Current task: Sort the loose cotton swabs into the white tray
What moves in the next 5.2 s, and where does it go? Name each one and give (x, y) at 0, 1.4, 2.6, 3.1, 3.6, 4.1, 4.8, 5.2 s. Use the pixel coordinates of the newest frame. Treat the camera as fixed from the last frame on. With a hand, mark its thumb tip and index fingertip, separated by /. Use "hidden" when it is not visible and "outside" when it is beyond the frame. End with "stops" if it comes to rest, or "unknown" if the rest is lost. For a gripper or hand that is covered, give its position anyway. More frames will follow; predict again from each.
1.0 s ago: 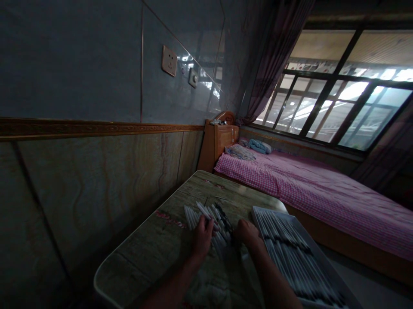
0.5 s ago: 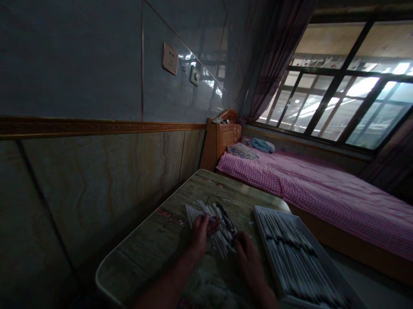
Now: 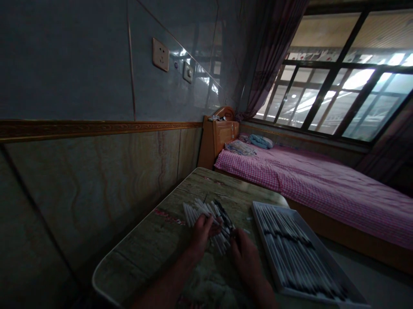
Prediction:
white pen-like stick with dark tip: (212, 221) (217, 224) (218, 226) stops
left hand: (216, 216)/(214, 220) (220, 220)/(217, 220) (224, 227)/(220, 225) (226, 230)/(221, 229) (227, 231)/(222, 230) stops

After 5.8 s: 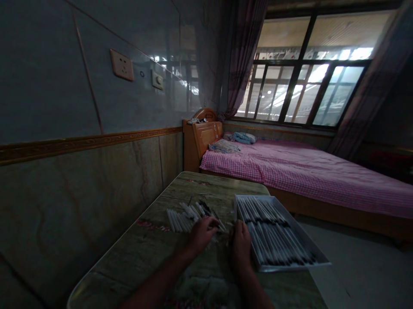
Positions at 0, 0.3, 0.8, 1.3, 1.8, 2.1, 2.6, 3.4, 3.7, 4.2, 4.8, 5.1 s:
white pen-like stick with dark tip: (237, 213) (246, 208) (235, 210) (202, 221) (202, 220) (202, 223) (202, 222) (295, 236) hidden hidden hidden hidden
left hand: (217, 229)/(221, 225) (229, 224)/(234, 223) (220, 209)/(220, 204) (188, 210)/(187, 209) (192, 211)/(190, 210) (194, 213)/(193, 211) (196, 213)/(194, 208) (186, 210)/(189, 209) (184, 210)/(187, 209) (181, 209)/(185, 210) (191, 213)/(194, 215) (196, 217)/(198, 218)
right hand: (238, 222)/(234, 232) (244, 219)/(240, 226) (236, 222)/(232, 223) (210, 237)/(205, 232) (211, 237)/(206, 233) (209, 236)/(205, 240) (207, 230)/(209, 240) (304, 244)/(304, 250) (270, 231)/(266, 231) (209, 230)/(208, 230) (214, 233)/(213, 235) (218, 229)/(214, 230)

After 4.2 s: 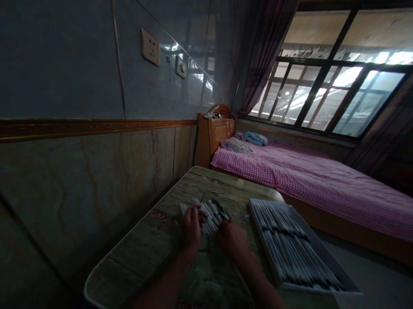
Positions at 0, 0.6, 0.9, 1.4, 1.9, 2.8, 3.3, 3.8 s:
left hand: (197, 206)/(200, 207) (206, 211)/(208, 213) (211, 216)/(213, 217) (214, 220)/(217, 221) (214, 221)/(217, 221) (214, 213)/(214, 219) (213, 213)/(212, 218) (209, 212)/(209, 215)
right hand: (223, 231)/(221, 231) (228, 235)/(226, 237) (233, 232)/(228, 232) (235, 247)/(234, 246) (234, 246)/(233, 248) (240, 220)/(240, 224) (238, 224)/(240, 224) (236, 242)/(235, 244)

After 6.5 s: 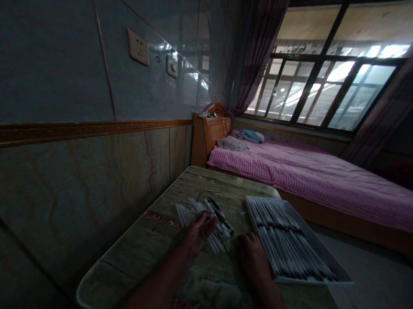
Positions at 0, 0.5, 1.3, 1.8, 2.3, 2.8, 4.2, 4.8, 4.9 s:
white pen-like stick with dark tip: (208, 217) (209, 217) (211, 219) (215, 223) (215, 225) (217, 226) stops
left hand: (206, 215)/(206, 214) (209, 215)/(208, 213) (214, 218)/(213, 217) (221, 224)/(219, 221) (224, 228)/(222, 225) (224, 227)/(222, 225) (225, 226)/(222, 226) (229, 229)/(225, 229) (229, 230)/(224, 229)
right hand: (245, 245)/(236, 243) (237, 235)/(231, 235) (234, 234)/(231, 236) (238, 232)/(233, 227) (235, 230)/(233, 228) (233, 231)/(232, 229) (238, 232)/(231, 239) (233, 234)/(231, 242) (235, 234)/(231, 242)

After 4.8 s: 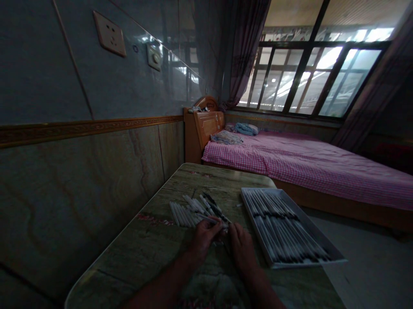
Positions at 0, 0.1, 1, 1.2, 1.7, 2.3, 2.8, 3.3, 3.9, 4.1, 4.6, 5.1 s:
white pen-like stick with dark tip: (215, 221) (215, 220) (213, 220) (213, 222) (214, 220) (234, 207) (233, 207) (222, 213) (219, 217) (219, 217) (218, 218) (216, 224)
left hand: (224, 223)/(221, 222) (224, 223)/(221, 222) (225, 223)/(222, 225) (226, 225)/(223, 226) (226, 224)/(222, 225) (216, 238)/(220, 234) (224, 234)/(228, 232) (203, 205)/(201, 199) (204, 207)/(204, 205) (205, 208)/(203, 207) (207, 209)/(206, 209) (205, 210)/(207, 213)
right hand: (230, 227)/(228, 235) (231, 226)/(228, 234) (230, 226)/(228, 236) (231, 225)/(228, 236) (227, 227)/(226, 239) (241, 220)/(239, 223) (241, 221)/(240, 221) (233, 225)/(231, 225) (233, 227)/(231, 226) (233, 227)/(232, 226) (233, 231)/(230, 225) (226, 234)/(225, 239)

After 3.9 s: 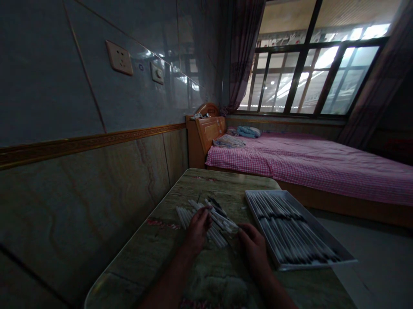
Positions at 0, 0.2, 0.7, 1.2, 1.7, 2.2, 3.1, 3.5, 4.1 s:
white pen-like stick with dark tip: (224, 220) (224, 220) (223, 221) (221, 227) (220, 226) (292, 201) hidden hidden hidden
thin dark stick: hidden hidden hidden hidden hidden (225, 238) (196, 201) stops
left hand: (209, 210)/(209, 209) (210, 211)/(208, 210) (212, 212)/(211, 212) (210, 213)/(212, 216) (210, 211)/(214, 213) (210, 215)/(212, 212) (196, 209)/(199, 207) (194, 209)/(198, 207) (202, 212)/(205, 209)
right hand: (238, 229)/(237, 228) (238, 229)/(237, 228) (239, 233)/(235, 228) (232, 236)/(231, 242) (227, 234)/(231, 246) (296, 207)/(293, 211) (233, 227)/(231, 227) (223, 230)/(222, 229) (235, 237)/(234, 236)

